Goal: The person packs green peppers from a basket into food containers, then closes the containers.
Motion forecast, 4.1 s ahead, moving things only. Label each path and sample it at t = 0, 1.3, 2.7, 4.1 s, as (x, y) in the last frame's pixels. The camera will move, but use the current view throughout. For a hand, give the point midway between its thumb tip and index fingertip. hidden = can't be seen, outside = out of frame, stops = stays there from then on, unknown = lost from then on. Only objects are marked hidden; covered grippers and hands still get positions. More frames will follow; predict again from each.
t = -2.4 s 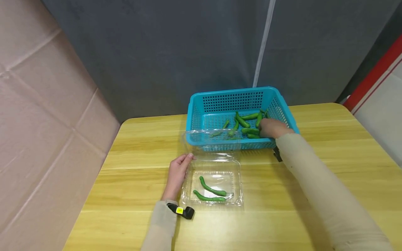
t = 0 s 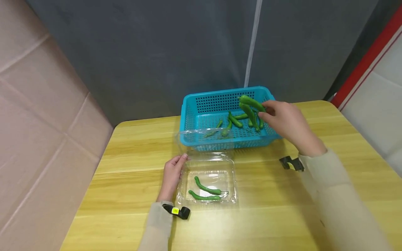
first pair of green peppers: (251, 108) (256, 126) (219, 159) (205, 178)
right hand: (260, 111) (264, 131) (227, 161) (213, 175)

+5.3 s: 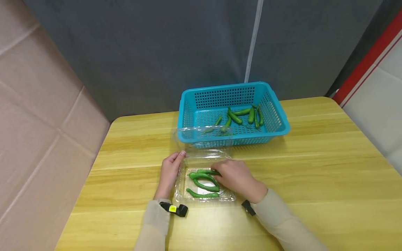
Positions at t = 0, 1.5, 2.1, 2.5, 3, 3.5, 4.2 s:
right hand: (213, 177) (214, 170) (233, 157) (242, 146) (244, 135) (242, 127) (238, 128)

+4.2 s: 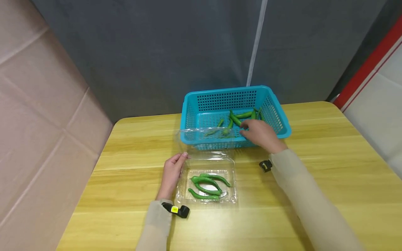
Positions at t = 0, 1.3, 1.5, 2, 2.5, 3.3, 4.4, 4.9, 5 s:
single green pepper: hidden hidden hidden hidden hidden (238, 113) (241, 119) (242, 128) (243, 129)
right hand: (240, 130) (240, 135) (239, 136) (238, 135) (237, 134) (243, 116) (241, 122) (243, 130) (243, 131)

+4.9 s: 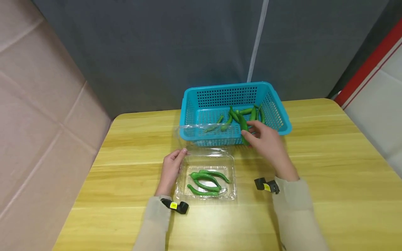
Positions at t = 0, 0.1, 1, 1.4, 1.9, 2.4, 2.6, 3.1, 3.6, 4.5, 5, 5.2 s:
single green pepper: (243, 125) (243, 126) (235, 145) (216, 155) (207, 163) (205, 165) (204, 165) (202, 166) (203, 171) (207, 171) stops
right hand: (244, 127) (244, 128) (235, 147) (219, 159) (210, 168) (208, 169) (207, 170) (206, 170) (206, 174) (205, 167) (210, 160) (213, 158)

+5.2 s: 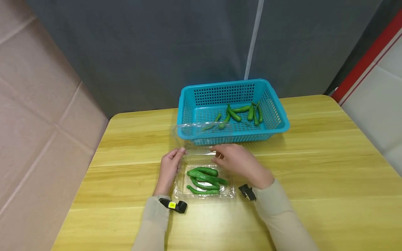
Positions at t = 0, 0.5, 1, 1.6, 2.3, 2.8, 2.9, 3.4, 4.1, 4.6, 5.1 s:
second pair of green peppers: (258, 115) (258, 115) (258, 115) (258, 115) (258, 115) (258, 115) (258, 115) (256, 109) (252, 123) (252, 121) (253, 114)
right hand: (211, 157) (219, 150) (233, 143) (245, 124) (253, 120) (252, 121) (252, 121) (251, 124) (255, 131) (256, 126) (256, 119)

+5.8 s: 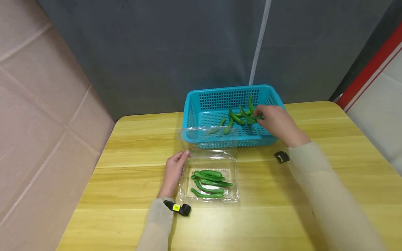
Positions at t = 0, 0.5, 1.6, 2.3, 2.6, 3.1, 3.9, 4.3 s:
second pair of green peppers: (249, 112) (245, 113) (246, 116) (234, 121) (220, 136) (209, 155) (209, 164) (209, 165)
right hand: (257, 118) (253, 123) (255, 129) (251, 138) (238, 148) (226, 161) (220, 163) (219, 163)

